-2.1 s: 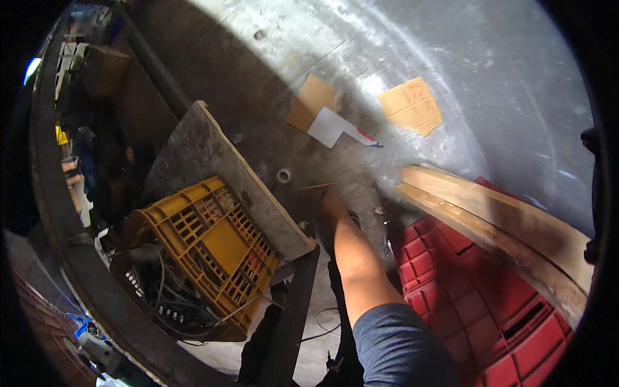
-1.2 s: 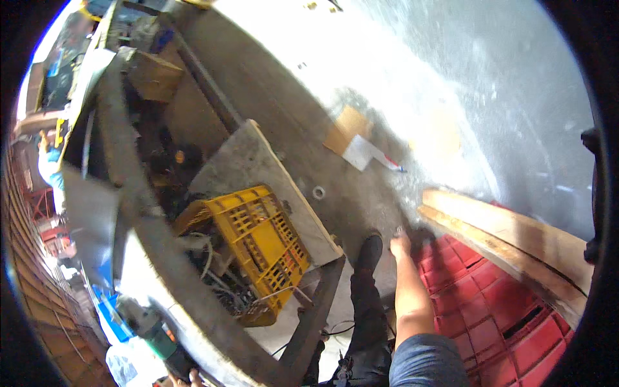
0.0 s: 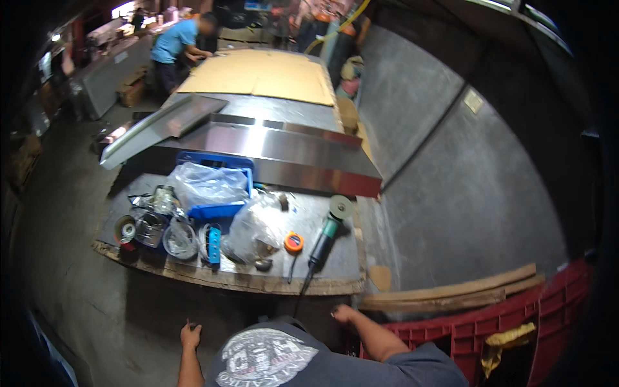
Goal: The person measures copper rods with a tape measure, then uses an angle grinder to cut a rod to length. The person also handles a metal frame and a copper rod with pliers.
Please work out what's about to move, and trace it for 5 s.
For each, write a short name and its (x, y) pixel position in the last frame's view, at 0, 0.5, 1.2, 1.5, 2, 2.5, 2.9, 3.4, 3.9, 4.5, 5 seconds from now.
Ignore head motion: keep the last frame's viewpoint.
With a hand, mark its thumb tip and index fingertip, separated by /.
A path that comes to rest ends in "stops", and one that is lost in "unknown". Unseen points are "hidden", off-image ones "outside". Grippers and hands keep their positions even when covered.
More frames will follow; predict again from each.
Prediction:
short copper rod: (339, 305) (294, 284) hidden hidden hidden hidden (30, 246) (28, 256) (19, 249) hidden hidden
short copper rod with flared end: (188, 324) (192, 359) (94, 323) (79, 295) (54, 281) (43, 270) (38, 263) (23, 261) hidden hidden hidden
left hand: (202, 327)/(197, 325) (201, 357)/(197, 362) (83, 311)/(86, 306) (87, 301)/(90, 296) (57, 282)/(61, 281) (80, 334)/(84, 335) (40, 273)/(43, 270) (25, 270)/(28, 267) unknown
right hand: (333, 318)/(335, 317) (262, 279)/(257, 276) (115, 333)/(119, 328) (93, 311)/(96, 309) (65, 271)/(70, 272) (59, 234)/(66, 236) (35, 249)/(33, 248) (30, 253)/(29, 255) (19, 250)/(21, 252) (54, 239)/(57, 238) (20, 231)/(23, 233)

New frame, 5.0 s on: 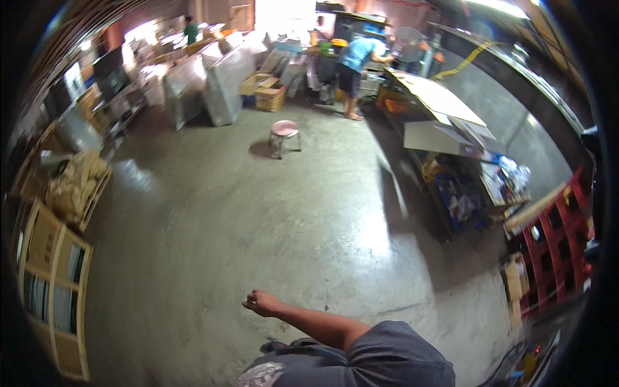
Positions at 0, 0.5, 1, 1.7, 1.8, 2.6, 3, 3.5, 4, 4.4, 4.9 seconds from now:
short copper rod: hidden (369, 318) (380, 253) (374, 123) (373, 110) hidden hidden hidden hidden hidden hidden
short copper rod with flared end: (161, 340) (130, 278) (246, 194) (372, 119) (374, 113) (328, 118) hidden hidden hidden hidden hidden
left hand: (186, 378)/(184, 380) (142, 279)/(140, 279) (268, 256)/(261, 259) (370, 121)/(370, 123) (374, 116)/(375, 120) (330, 121)/(328, 123) (340, 98)/(337, 100) (385, 47)/(386, 46) (381, 46)/(383, 45) (379, 46)/(381, 45) (363, 75)/(361, 76)
right hand: (246, 304)/(252, 303) (364, 301)/(366, 306) (376, 236)/(376, 241) (373, 126)/(370, 127) (374, 113)/(370, 116) (404, 87)/(404, 87) (399, 76)/(399, 76) (366, 81)/(366, 83) (363, 84)/(362, 85) (364, 83)/(362, 83) (378, 70)/(378, 72)

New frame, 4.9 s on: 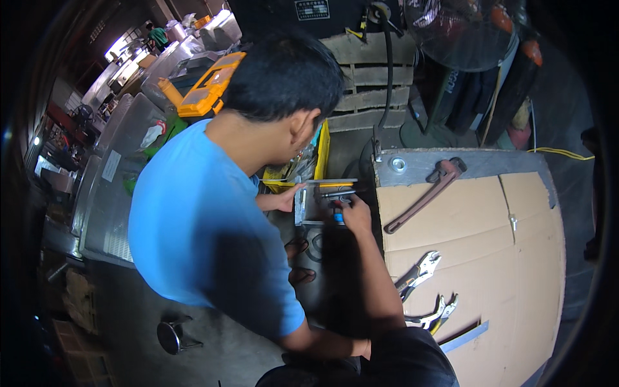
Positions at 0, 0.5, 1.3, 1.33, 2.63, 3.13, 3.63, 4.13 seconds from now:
short copper rod with flared end: hidden (214, 365) outside outside hidden hidden hidden hidden
red tube flaring tool: (340, 205) outside hidden hidden hidden hidden hidden hidden
left hand: (225, 326)/(223, 322) (223, 374)/(224, 376) outside outside unknown
right hand: (342, 201)/(346, 198) outside/(311, 382) outside outside unknown

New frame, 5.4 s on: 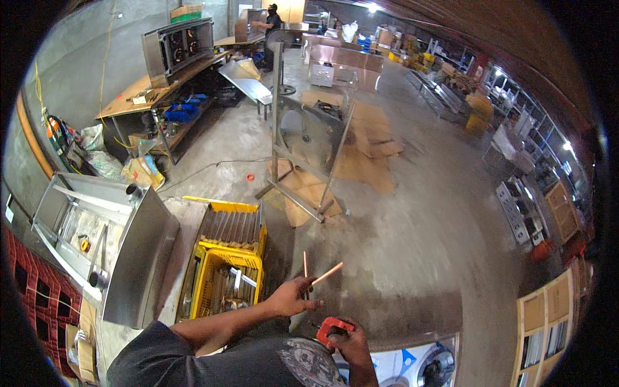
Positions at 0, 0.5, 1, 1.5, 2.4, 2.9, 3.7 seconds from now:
short copper rod: (306, 268) (260, 229) hidden hidden (175, 91) (164, 92) (160, 98)
short copper rod with flared end: (326, 275) (273, 229) (263, 214) (248, 219) (179, 93) (164, 91) (156, 96)
red tube flaring tool: (334, 332) (367, 212) (343, 156) (293, 131) (209, 96) (201, 90) (179, 88)
left hand: (320, 305)/(312, 282) (271, 240)/(263, 242) (266, 222)/(260, 227) (254, 223)/(251, 232) (183, 94)/(183, 93) (168, 93)/(169, 95) (158, 95)/(161, 97)
right hand: (329, 337)/(333, 323) (365, 213)/(364, 215) (341, 159)/(337, 156) (292, 132)/(289, 132) (208, 95)/(209, 97) (200, 89)/(201, 91) (179, 88)/(179, 89)

